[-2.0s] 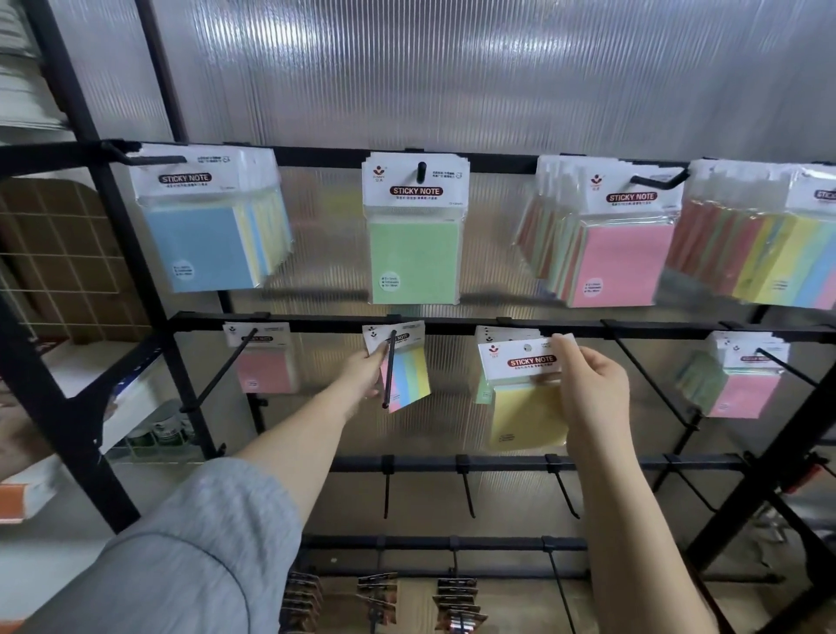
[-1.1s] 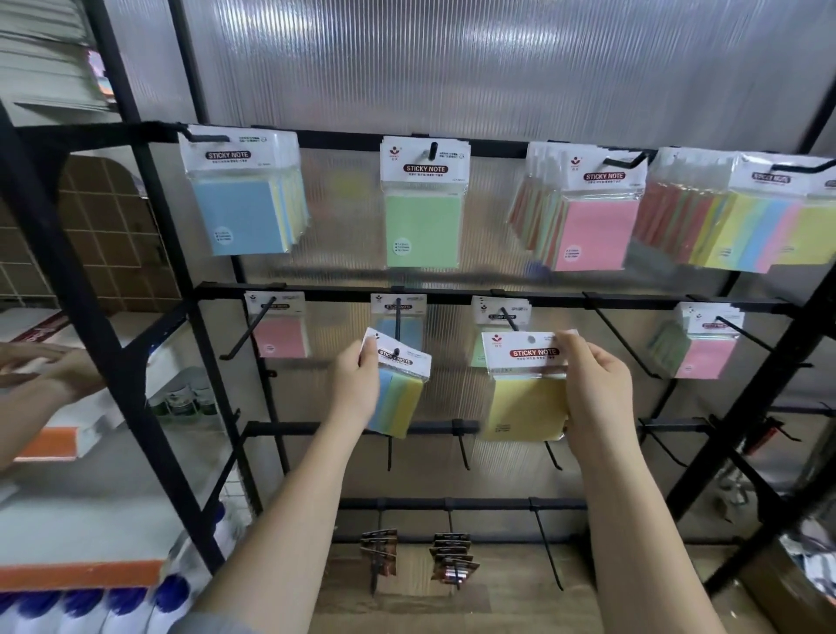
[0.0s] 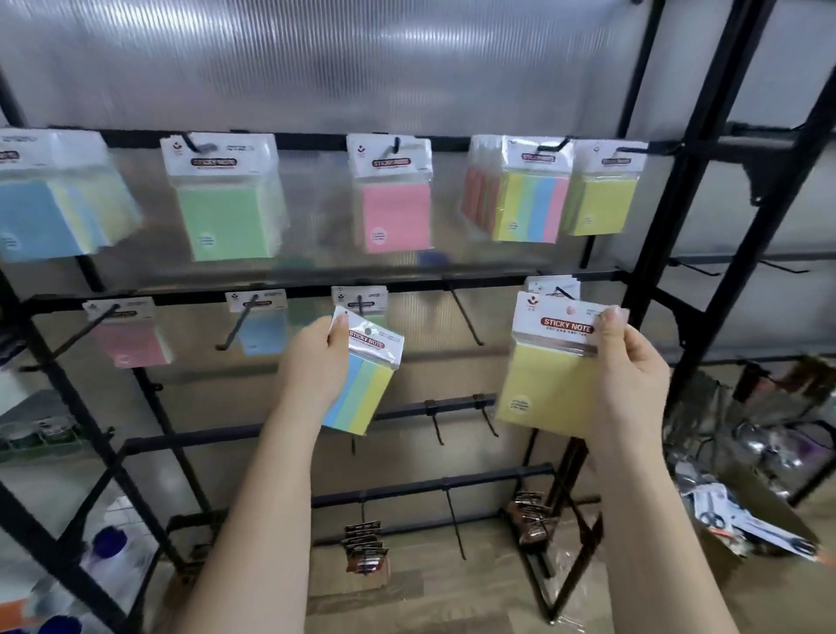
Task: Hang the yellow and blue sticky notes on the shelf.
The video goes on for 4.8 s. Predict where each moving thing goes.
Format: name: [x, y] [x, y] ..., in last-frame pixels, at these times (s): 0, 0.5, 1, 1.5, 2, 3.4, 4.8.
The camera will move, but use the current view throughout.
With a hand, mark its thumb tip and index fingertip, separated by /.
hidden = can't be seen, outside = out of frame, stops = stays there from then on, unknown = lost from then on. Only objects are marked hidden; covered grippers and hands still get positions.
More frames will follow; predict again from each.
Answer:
yellow sticky note pack: [554, 366] [718, 316] [692, 243] [662, 191] [618, 190] stops
multicolored sticky note pack: [358, 374] [528, 357] [539, 318] [550, 270] [552, 251] [553, 185] [541, 193]
pink sticky note pack: [556, 286] [556, 286] [556, 286] [556, 286] [556, 286] [556, 286] [559, 309]
left hand: [340, 310]/[342, 348] [498, 303]/[511, 338] [512, 269]/[517, 303] [520, 226]/[522, 263] [522, 210]/[524, 248] [551, 132]/[547, 160] [514, 215]/[494, 213]
right hand: [612, 305]/[577, 323] [769, 255]/[735, 285] [737, 183]/[715, 206] [700, 133]/[683, 169] [653, 140]/[641, 170] [600, 288]/[594, 295] [574, 309]/[576, 313]

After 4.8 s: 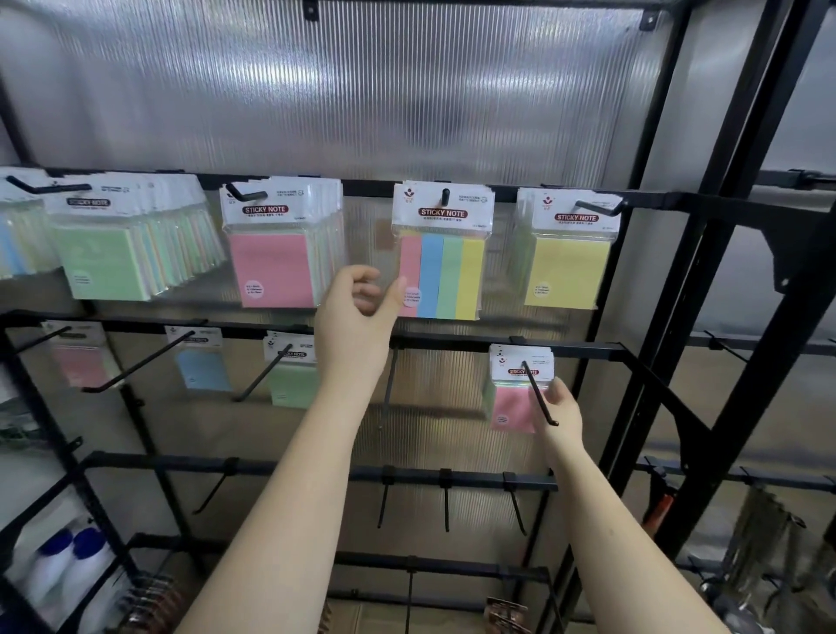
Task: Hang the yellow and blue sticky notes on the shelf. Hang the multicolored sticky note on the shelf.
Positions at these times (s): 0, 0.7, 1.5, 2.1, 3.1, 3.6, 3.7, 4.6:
pink sticky note pack: [520, 390] [521, 411] [546, 494] [404, 425] [326, 393] [318, 403] [318, 405] [289, 476]
green sticky note pack: [293, 371] [293, 371] [293, 371] [293, 371] [308, 373] [309, 372] [308, 371] [226, 449]
left hand: [403, 278]/[383, 274] [374, 315]/[368, 319] [323, 410]/[335, 406] [234, 357]/[244, 356] [280, 394]/[291, 405] [283, 377]/[285, 376] [284, 365]/[290, 371] [198, 398]/[189, 439]
right hand: [537, 394]/[535, 399] [545, 406]/[547, 419] [588, 446]/[585, 495] [466, 381]/[457, 427] [386, 356]/[375, 394] [385, 371]/[366, 394] [391, 374]/[368, 394] [381, 420]/[352, 451]

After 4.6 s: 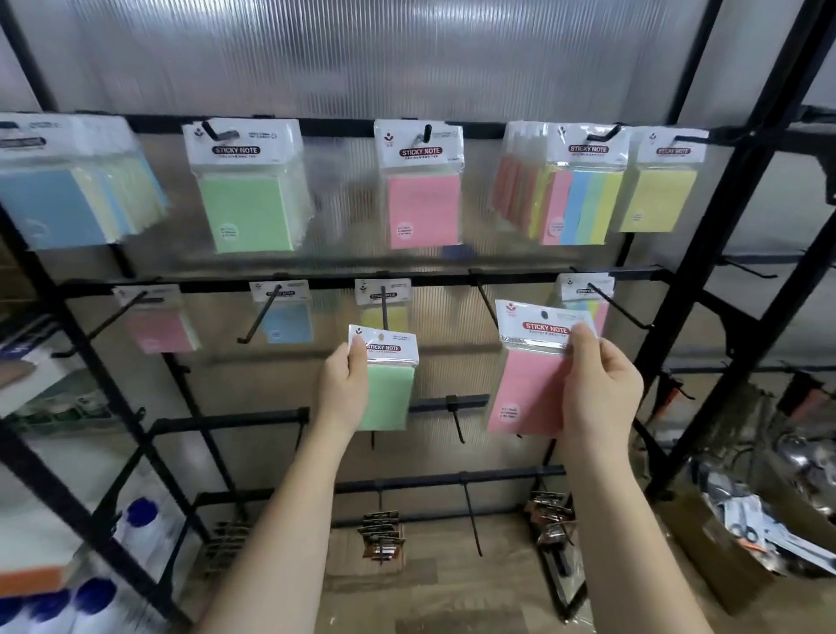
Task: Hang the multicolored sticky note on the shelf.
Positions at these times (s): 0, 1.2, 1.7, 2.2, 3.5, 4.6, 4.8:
pink sticky note pack: [534, 370] [351, 361] [355, 365] [363, 356] [413, 198] [419, 190] [422, 189]
green sticky note pack: [384, 379] [218, 196] [245, 189] [254, 191] [243, 188] stops
left hand: [359, 336]/[364, 372] [175, 135]/[170, 149] [198, 129]/[210, 157] [219, 133]/[208, 159] [263, 313]/[270, 301] [252, 307]/[260, 298] [251, 307]/[258, 298]
right hand: [580, 324]/[562, 350] [403, 314]/[372, 341] [406, 319]/[373, 345] [404, 302]/[385, 334] [440, 130]/[437, 160] [444, 139]/[467, 141] [457, 164]/[468, 167]

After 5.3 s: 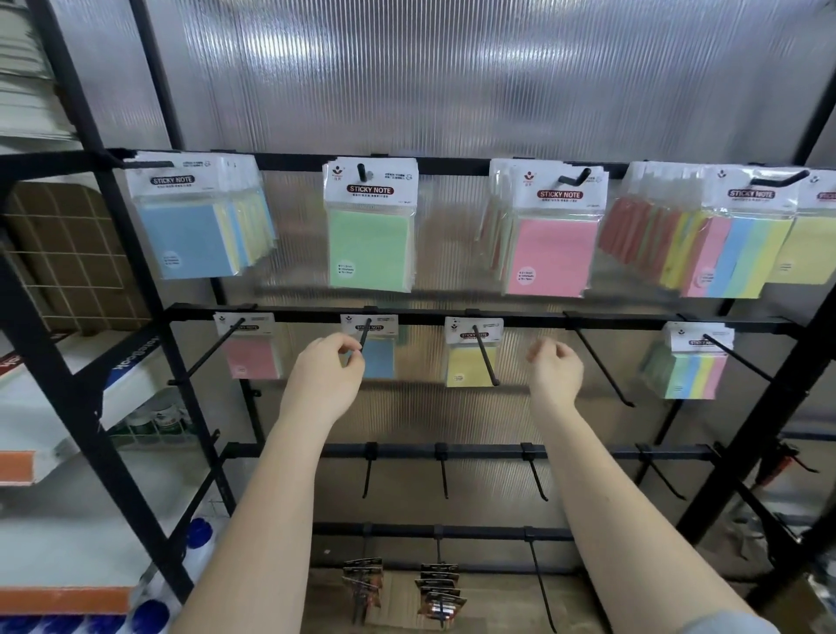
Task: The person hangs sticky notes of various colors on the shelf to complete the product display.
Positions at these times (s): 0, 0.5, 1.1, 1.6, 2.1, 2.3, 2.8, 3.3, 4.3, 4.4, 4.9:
yellow sticky note pack: [472, 352] [472, 352] [465, 357] [484, 398] [487, 422] [489, 414] [497, 412] [493, 419] [485, 430] [486, 429] [457, 413]
blue sticky note pack: [374, 346] [374, 346] [374, 346] [374, 346] [374, 346] [371, 346] [379, 348] [377, 349] [356, 399] [353, 408] [301, 391]
left hand: [353, 348]/[358, 337] [338, 345]/[344, 337] [333, 348]/[339, 340] [334, 357]/[340, 350] [343, 347]/[342, 341] [349, 350]/[340, 347] [346, 353]/[358, 355] [358, 358]/[353, 356] [335, 352]/[341, 378] [332, 357]/[332, 389] [270, 338]/[281, 369]
right hand: [548, 343]/[535, 342] [500, 338]/[505, 332] [488, 338]/[480, 355] [509, 358]/[494, 382] [529, 376]/[512, 410] [535, 367]/[522, 407] [545, 366]/[521, 399] [540, 371]/[512, 394] [536, 374]/[506, 401] [536, 371]/[509, 401] [517, 352]/[477, 381]

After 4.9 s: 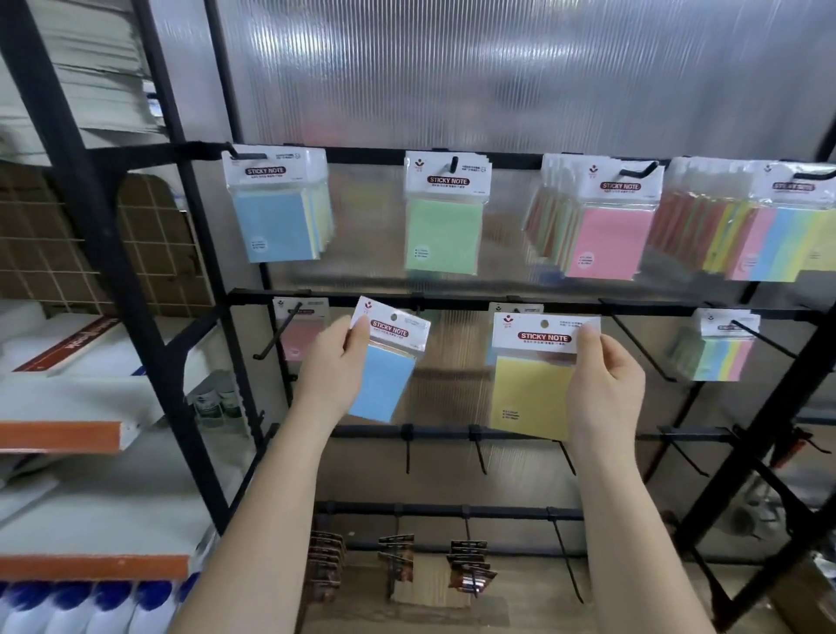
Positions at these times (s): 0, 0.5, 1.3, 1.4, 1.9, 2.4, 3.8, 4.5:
yellow sticky note pack: [537, 376] [464, 359] [426, 340] [424, 339] [421, 347] [461, 366] outside outside
blue sticky note pack: [383, 362] [271, 223] [251, 209] [256, 208] [269, 205] [259, 202] hidden hidden
left hand: [360, 313]/[363, 343] [231, 175]/[246, 200] [214, 160]/[226, 183] [223, 159]/[230, 190] [263, 163]/[227, 165] [287, 237]/[282, 238] [727, 344]/[721, 339] [702, 308]/[695, 303]
right hand: [590, 324]/[555, 348] [502, 299]/[478, 331] [454, 284]/[440, 318] [452, 283]/[437, 318] [452, 296]/[430, 326] [503, 315]/[469, 333] outside outside

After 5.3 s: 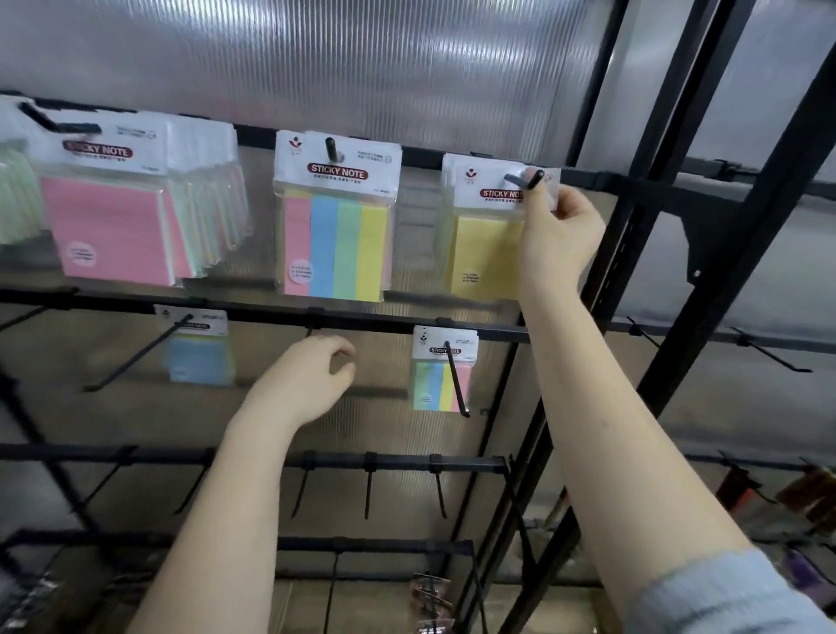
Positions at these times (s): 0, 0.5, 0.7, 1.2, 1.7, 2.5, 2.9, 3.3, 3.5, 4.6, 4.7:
multicolored sticky note pack: [443, 370] [443, 370] [443, 370] [441, 370] [446, 388] [501, 440] [551, 422] [567, 422] [574, 425] [595, 440] [597, 444]
yellow sticky note pack: hidden hidden hidden hidden [453, 357] [453, 357] [462, 374] [465, 379] [466, 376] [497, 429] [513, 454]
left hand: [353, 358]/[357, 340] [331, 352]/[333, 335] [332, 355]/[336, 340] [323, 364]/[330, 350] [313, 372]/[321, 359] [404, 364]/[397, 353] [426, 376]/[420, 359] [435, 357]/[439, 367] [432, 361]/[439, 371] [426, 369]/[434, 396] [427, 375]/[433, 407]
right hand: [532, 168]/[527, 207] [560, 213]/[552, 220] [531, 318]/[517, 310] [473, 370]/[461, 363] [461, 365]/[463, 392] [513, 381]/[508, 409] [577, 365]/[564, 400] [597, 368]/[582, 389] [606, 369]/[589, 386] [629, 381]/[616, 403] [634, 386]/[624, 409]

